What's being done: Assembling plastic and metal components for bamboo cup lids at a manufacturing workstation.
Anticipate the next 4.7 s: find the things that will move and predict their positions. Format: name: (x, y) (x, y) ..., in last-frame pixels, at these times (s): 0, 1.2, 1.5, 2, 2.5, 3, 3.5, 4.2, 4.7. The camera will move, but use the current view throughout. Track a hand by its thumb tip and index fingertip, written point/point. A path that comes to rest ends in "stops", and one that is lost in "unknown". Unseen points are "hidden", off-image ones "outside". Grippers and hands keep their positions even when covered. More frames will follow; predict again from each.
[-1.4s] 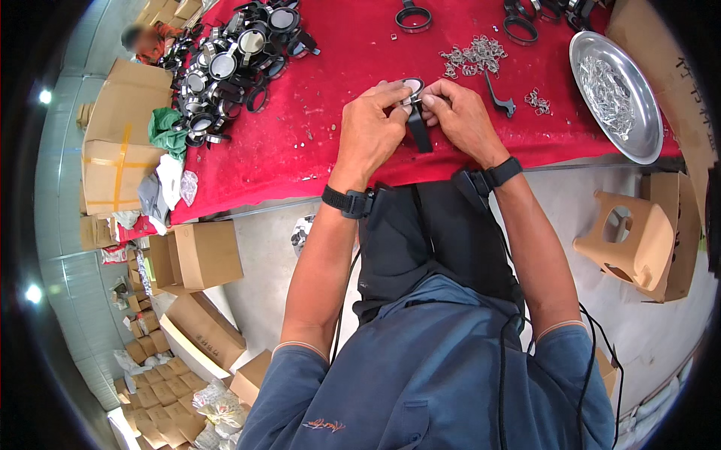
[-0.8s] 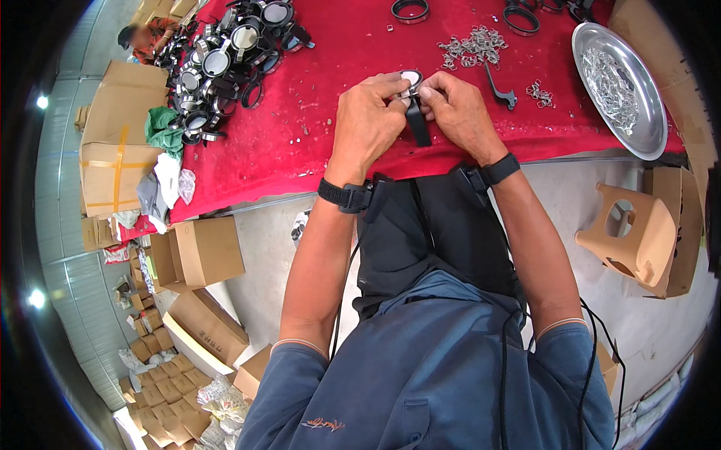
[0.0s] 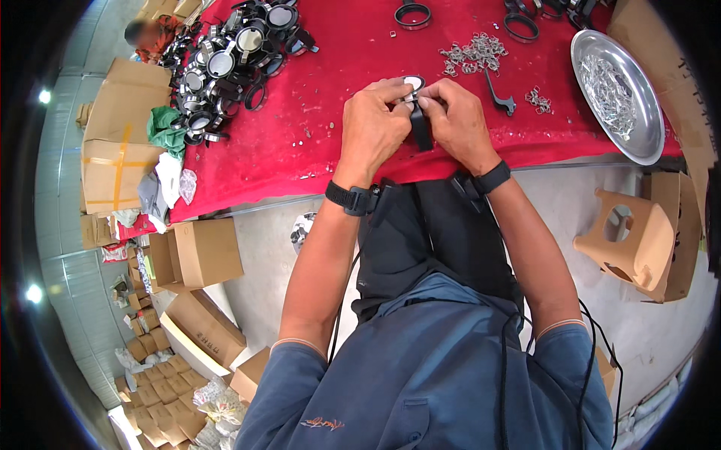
black handled ring with metal flip lid: (413, 97) (425, 95) (425, 96) (418, 91) (414, 100) (378, 106) (249, 43) hidden hidden
dark plastic lever tool: (499, 96) (453, 79) (441, 85) (438, 95) (479, 83) (512, 81) (513, 84) (510, 74) (516, 72)
black handled ring with steel band: (412, 13) (412, 13) (412, 13) (412, 13) (412, 13) (412, 13) (412, 13) (412, 13) (353, 8)
left hand: (403, 104)/(409, 84) (445, 133)/(422, 82) (452, 131)/(426, 84) (439, 112)/(425, 81) (435, 134)/(411, 82) (356, 184)/(380, 77) (270, 62)/(250, 32) (413, 7)/outside (374, 18)/(358, 22)
right hand: (426, 101)/(425, 95) (458, 92)/(461, 80) (442, 102)/(447, 85) (433, 103)/(441, 92) (484, 87)/(484, 79) (515, 82)/(515, 78) (517, 87)/(518, 81) (501, 94)/(528, 61) (510, 84)/(521, 69)

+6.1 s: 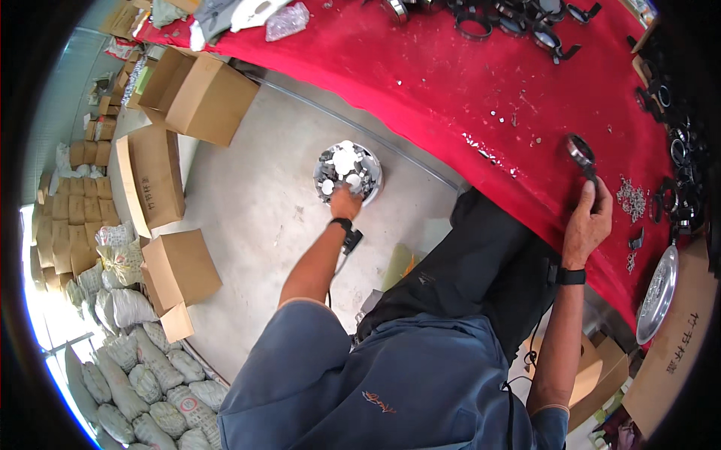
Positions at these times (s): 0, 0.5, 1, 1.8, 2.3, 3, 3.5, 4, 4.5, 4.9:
black handled ring with steel band: (581, 154) (590, 165) (598, 166) (610, 167) (603, 165) (586, 152) (580, 151) (596, 156) (592, 156) (601, 159)
handful of round metal lid plates: hidden hidden hidden hidden (351, 166) (331, 167) (349, 172) (593, 108) (573, 123) (571, 119)
left hand: (362, 196)/(354, 188) (360, 197)/(360, 171) (356, 193)/(357, 169) (359, 188)/(365, 170) (355, 183)/(364, 172) (331, 168)/(327, 158) (337, 158)/(335, 129) (528, 101)/(550, 78) (487, 113)/(509, 66) (473, 93)/(468, 66)
right hand: (588, 181)/(596, 176) (599, 197)/(609, 196) (608, 201)/(616, 201) (616, 197)/(627, 203) (610, 193)/(618, 198) (594, 179)/(604, 179) (585, 175)/(594, 172) (589, 178)/(596, 178) (579, 180)/(594, 176) (588, 190)/(606, 182)

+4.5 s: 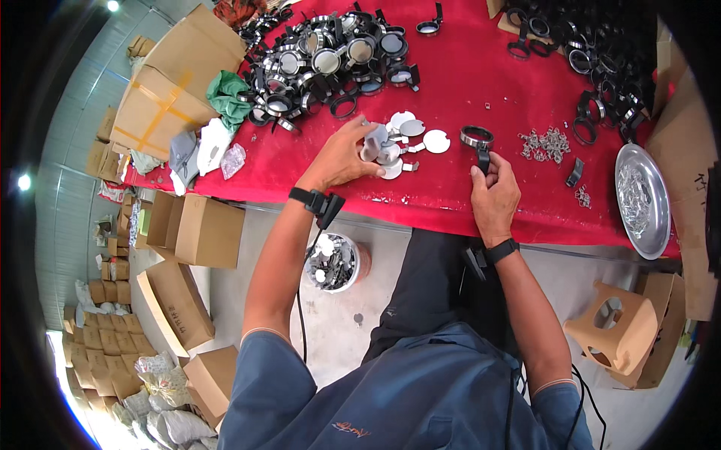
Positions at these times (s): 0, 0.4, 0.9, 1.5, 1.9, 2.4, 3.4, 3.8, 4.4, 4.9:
black handled ring with steel band: (478, 141) (489, 136) (487, 137) (487, 137) (486, 138) (486, 146) (490, 151) (498, 158) (489, 159) (488, 156)
round metal lid plate with tab: (370, 148) (368, 148) (401, 170) (528, 170) (507, 130) (489, 139) (495, 142) (497, 147) (488, 145) (490, 146)
left hand: (378, 167)/(376, 121) (365, 157)/(355, 139) (394, 160)/(395, 163) (469, 140)/(464, 121) (481, 143)/(477, 127) (491, 149)/(478, 126) (493, 152)/(491, 134) (487, 154)/(488, 140) (491, 178)/(486, 138) (493, 185)/(487, 146)
right hand: (477, 168)/(491, 154) (492, 169)/(505, 151) (455, 183)/(462, 158) (541, 190)/(544, 178) (521, 140)/(523, 132) (504, 149)/(504, 144) (507, 154)/(506, 148) (517, 144)/(511, 157) (493, 148)/(495, 156) (509, 129)/(512, 128)

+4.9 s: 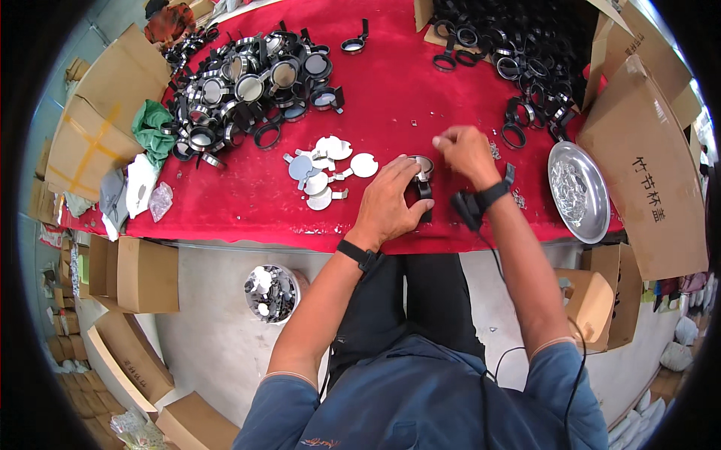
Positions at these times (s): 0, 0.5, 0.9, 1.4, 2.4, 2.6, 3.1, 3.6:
small metal spring: (413, 123) (418, 124) (442, 156) (425, 181) (425, 176) (426, 176) (425, 176) hidden
left hand: (427, 202)/(418, 164) (431, 205)/(423, 169) (431, 196)/(423, 159) (423, 183)/(423, 161) (418, 173)/(421, 162) (419, 173)/(422, 162) (417, 172)/(421, 161) (413, 170)/(418, 158)
right hand: (439, 143)/(442, 142) (420, 122)/(421, 119) (447, 147)/(444, 144) (439, 178)/(434, 174) (435, 182)/(432, 172) (435, 183)/(432, 172) (433, 193)/(428, 171) (450, 194)/(443, 178)

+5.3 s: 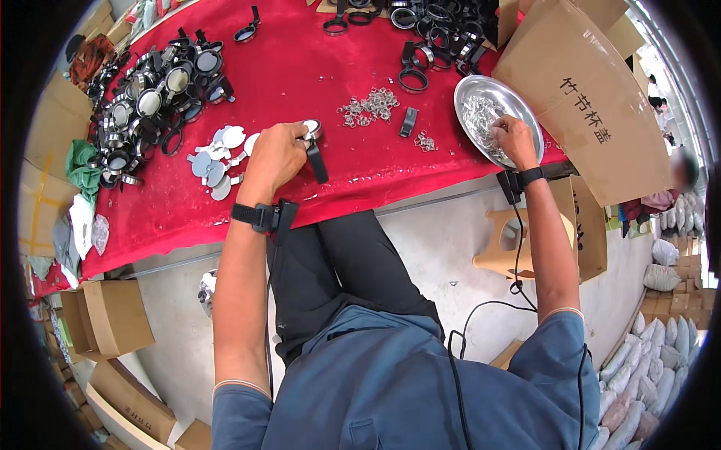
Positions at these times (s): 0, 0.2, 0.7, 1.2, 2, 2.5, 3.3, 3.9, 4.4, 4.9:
thin metal hinge pin: hidden (492, 120) (369, 137) (335, 141) (316, 138) (315, 138) (311, 143) (315, 142) (311, 145) hidden
left hand: (300, 141)/(306, 132) (297, 142)/(304, 132) (303, 145)/(309, 129) (301, 145)/(305, 128) (299, 146)/(303, 129) (297, 146)/(303, 130) (301, 146)/(305, 129) (302, 147)/(307, 131) (303, 146)/(308, 128) (315, 151)/(310, 130)
right hand: (496, 128)/(495, 125) (495, 120)/(492, 117) (375, 138)/(368, 132) (340, 138)/(335, 139) (319, 135)/(316, 143) (318, 136)/(316, 144) (316, 140)/(316, 143) (318, 140)/(318, 142) (319, 150)/(317, 142) (405, 114)/(423, 117)

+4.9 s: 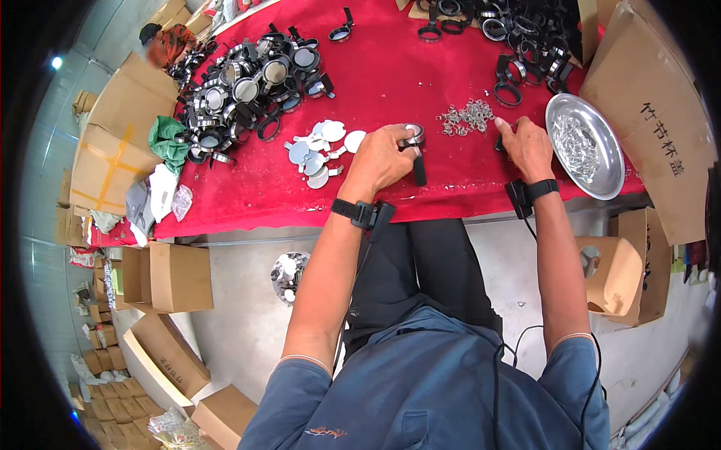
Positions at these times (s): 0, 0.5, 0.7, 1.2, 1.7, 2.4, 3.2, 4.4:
dark plastic lever tool: (500, 142) (446, 133) (440, 131) (436, 132) (432, 142) (486, 145) (485, 148) (494, 143)
black handled ring with steel band: (413, 139) (417, 140) (423, 142) (420, 138) (419, 141) (425, 138) (315, 40) hidden
black handled ring with steel band: (507, 94) (507, 94) (507, 94) (507, 94) (507, 94) (507, 94) (507, 94) (390, 133)
left hand: (414, 153)/(410, 133) (429, 167)/(415, 129) (435, 168)/(420, 129) (429, 152)/(423, 130) (427, 150)/(421, 133) (405, 176)/(418, 117) (322, 43)/(317, 26) (360, 123)/(377, 126)
right hand: (500, 127)/(516, 132) (449, 147)/(456, 131) (441, 143)/(445, 130) (428, 148)/(441, 129) (429, 145)/(436, 140) (488, 150)/(488, 141) (489, 152)/(491, 144) (479, 148)/(496, 133)

